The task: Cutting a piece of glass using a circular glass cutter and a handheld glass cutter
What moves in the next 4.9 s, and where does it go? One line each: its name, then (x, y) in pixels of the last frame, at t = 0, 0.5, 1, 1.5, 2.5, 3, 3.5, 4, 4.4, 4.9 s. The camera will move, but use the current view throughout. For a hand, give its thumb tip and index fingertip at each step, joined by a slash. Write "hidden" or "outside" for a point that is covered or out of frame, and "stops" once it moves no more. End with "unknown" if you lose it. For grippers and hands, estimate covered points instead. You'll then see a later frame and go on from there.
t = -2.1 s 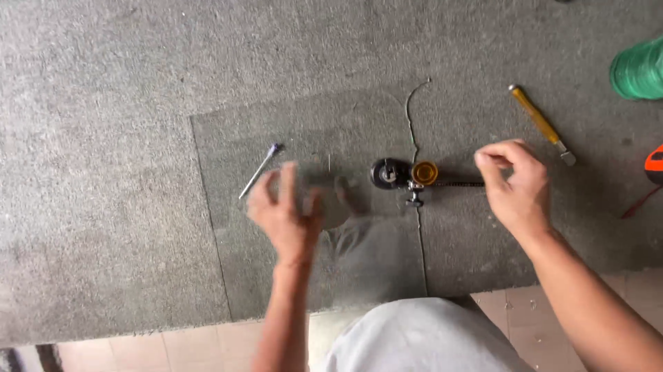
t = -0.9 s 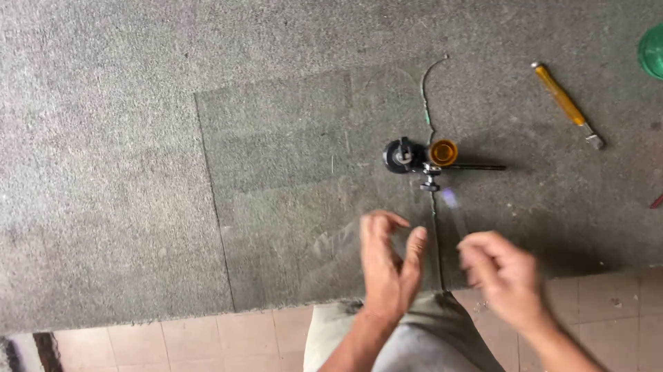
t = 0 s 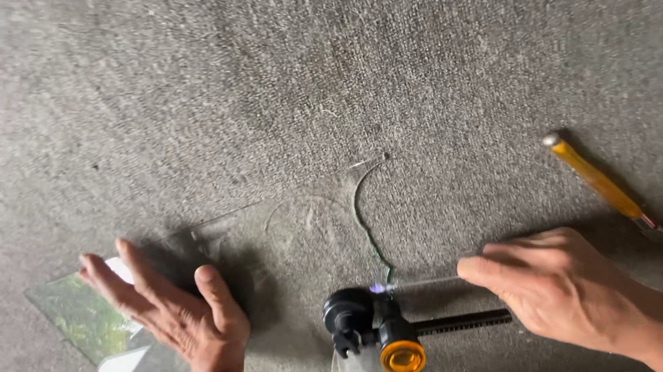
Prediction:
purple-tipped oil swab: (425, 282) (398, 287) (379, 279) (318, 331) (300, 343) (300, 343) (300, 343) (300, 343) (300, 343) (200, 346)
black circular glass cutter with amber cap: (392, 335) (392, 335) (392, 335) (392, 335) (392, 335) (407, 330) (402, 331) (398, 331) (407, 307) (335, 346)
left hand: (205, 274)/(123, 246) (206, 269)/(120, 250) (191, 288)/(98, 274) (196, 359)/(105, 364) (213, 354)/(132, 334) unknown
right hand: (483, 278)/(466, 272) (464, 275)/(438, 274) (444, 255)/(427, 267) (338, 366)/(340, 365) outside (466, 328)/(476, 312) (471, 325)/(459, 318) (456, 320)/(471, 308) (462, 320)/(467, 318) outside

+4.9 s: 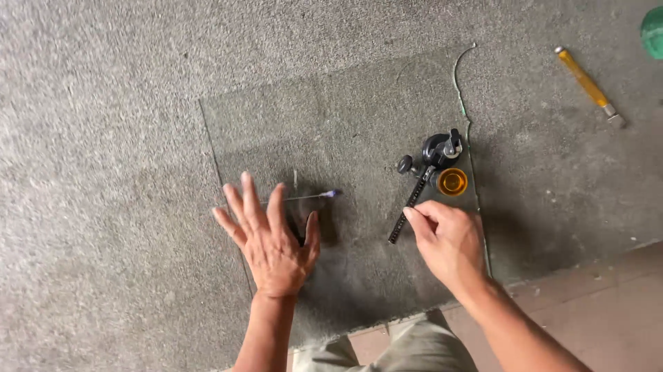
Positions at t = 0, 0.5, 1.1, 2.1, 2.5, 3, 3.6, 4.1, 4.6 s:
purple-tipped oil swab: (306, 197) (304, 209) (303, 213) (300, 210) (290, 218) stops
black circular glass cutter with amber cap: (435, 174) (422, 187) (447, 126) (469, 152) (466, 161) (470, 169) (461, 171) (487, 226) (470, 235)
yellow handheld glass cutter: (588, 85) (588, 85) (588, 85) (588, 85) (588, 85) (588, 85) (588, 85) (585, 90) (488, 154)
left hand: (316, 212)/(270, 181) (302, 209)/(292, 216) (304, 210)/(288, 212) (309, 209)/(286, 192) (381, 193)/(363, 164) (439, 178)/(431, 123) (440, 177)/(438, 131) (464, 248)/(455, 219) (464, 258)/(446, 221)
right hand: (416, 211)/(421, 224) (413, 211)/(404, 191) (415, 104)/(444, 78) (496, 145)/(532, 143) (494, 168)/(526, 166) (491, 157)/(504, 134) (446, 161)/(450, 145) (580, 104)/(598, 97) (504, 160)/(511, 153)

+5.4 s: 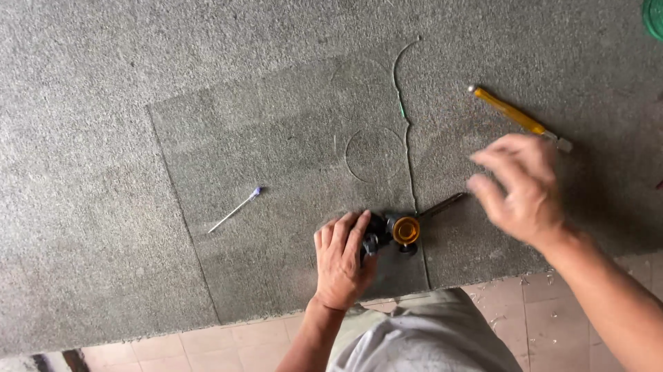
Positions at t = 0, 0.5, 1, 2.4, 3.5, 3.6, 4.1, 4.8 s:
black circular glass cutter with amber cap: (399, 231) (412, 226) (411, 234) (391, 203) (421, 229) (422, 230) (419, 226) (412, 228)
left hand: (381, 249)/(368, 213) (387, 234)/(377, 203) (385, 234)/(373, 205) (381, 230)/(375, 205) (378, 233)/(380, 201) (377, 234)/(380, 202) (384, 236)/(378, 201) (387, 236)/(377, 201)
right hand: (477, 172)/(484, 152) (467, 229)/(470, 220) (479, 224)/(475, 216) (392, 117)/(389, 116) (484, 232)/(481, 229) (484, 231)/(480, 229) (480, 222)/(480, 215) (427, 228)/(433, 200)

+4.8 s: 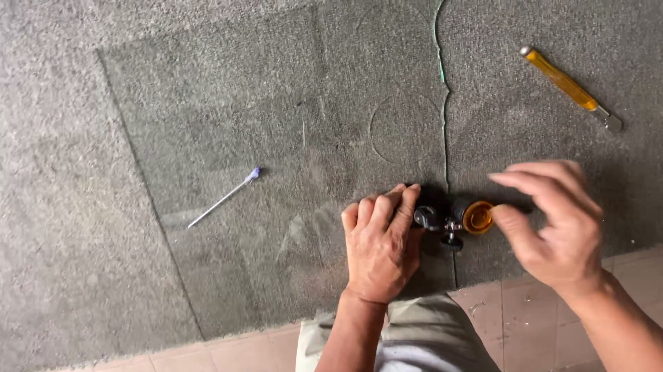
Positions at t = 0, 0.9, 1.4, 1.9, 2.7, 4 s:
purple-tipped oil swab: (224, 199) (224, 199) (224, 199) (224, 199) (357, 236) (461, 176)
black circular glass cutter with amber cap: (462, 218) (463, 218) (432, 205) (438, 221) (457, 218) (457, 218)
left hand: (424, 228)/(413, 185) (400, 216)/(412, 186) (413, 224)/(413, 184) (418, 231)/(411, 189) (342, 240)/(345, 247) (275, 177)/(215, 175)
right hand: (486, 218)/(490, 184) (496, 213)/(503, 200) (418, 222)/(428, 205) (411, 189)/(438, 204) (445, 329)/(434, 312) (514, 155)/(503, 175)

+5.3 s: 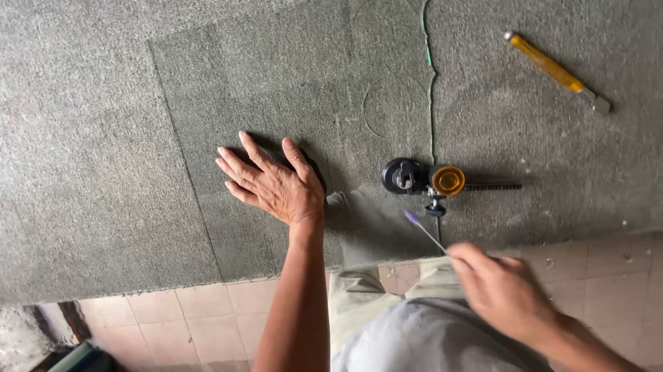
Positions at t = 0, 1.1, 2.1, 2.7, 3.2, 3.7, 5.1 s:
purple-tipped oil swab: (432, 238) (350, 184) (324, 159) (324, 159) (324, 159) (272, 181) (267, 178)
black circular glass cutter with amber cap: (437, 183) (437, 183) (443, 190) (432, 187) (414, 217) (382, 201) (457, 152)
left hand: (287, 141)/(240, 135) (294, 141)/(244, 135) (334, 164)/(281, 132) (309, 162)/(252, 141) (330, 168)/(267, 132) (260, 190)/(261, 190) (260, 188)/(252, 182)
right hand: (456, 257)/(452, 256) (364, 222)/(362, 220) (506, 177)/(514, 168) (496, 176)/(500, 166) (417, 237)/(430, 246) (378, 238)/(383, 224) (474, 139)/(529, 99)

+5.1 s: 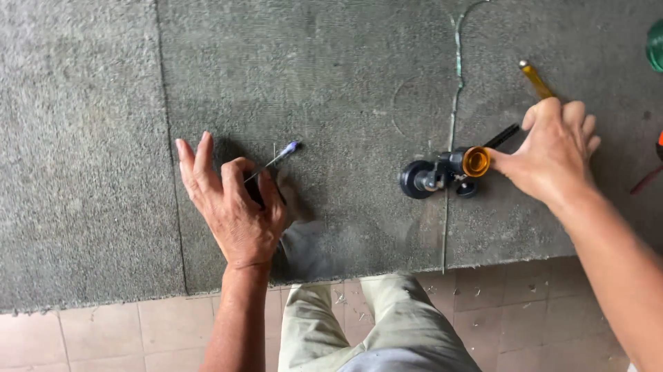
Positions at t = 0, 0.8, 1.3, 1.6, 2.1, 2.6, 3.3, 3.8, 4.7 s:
black circular glass cutter with amber cap: (459, 167) (463, 193) (424, 195) (455, 192) (385, 232) (322, 194) (458, 248) (451, 247) (443, 232)
yellow handheld glass cutter: (544, 91) (544, 91) (544, 91) (544, 91) (470, 175) (450, 195) (542, 136) stops
left hand: (261, 175)/(252, 166) (406, 211)/(402, 156) (428, 206)/(421, 166) (438, 214)/(436, 170) (405, 259)/(394, 249) (332, 214)/(320, 210) (451, 278)/(446, 251) (434, 267)/(423, 222) (433, 258)/(413, 224)
right hand: (477, 157)/(529, 125) (491, 170)/(514, 148) (415, 194)/(424, 175) (515, 135)/(533, 119) (492, 186)/(502, 184) (471, 210)/(480, 203) (503, 238)/(490, 206) (477, 249)/(478, 234) (467, 170)/(469, 155)

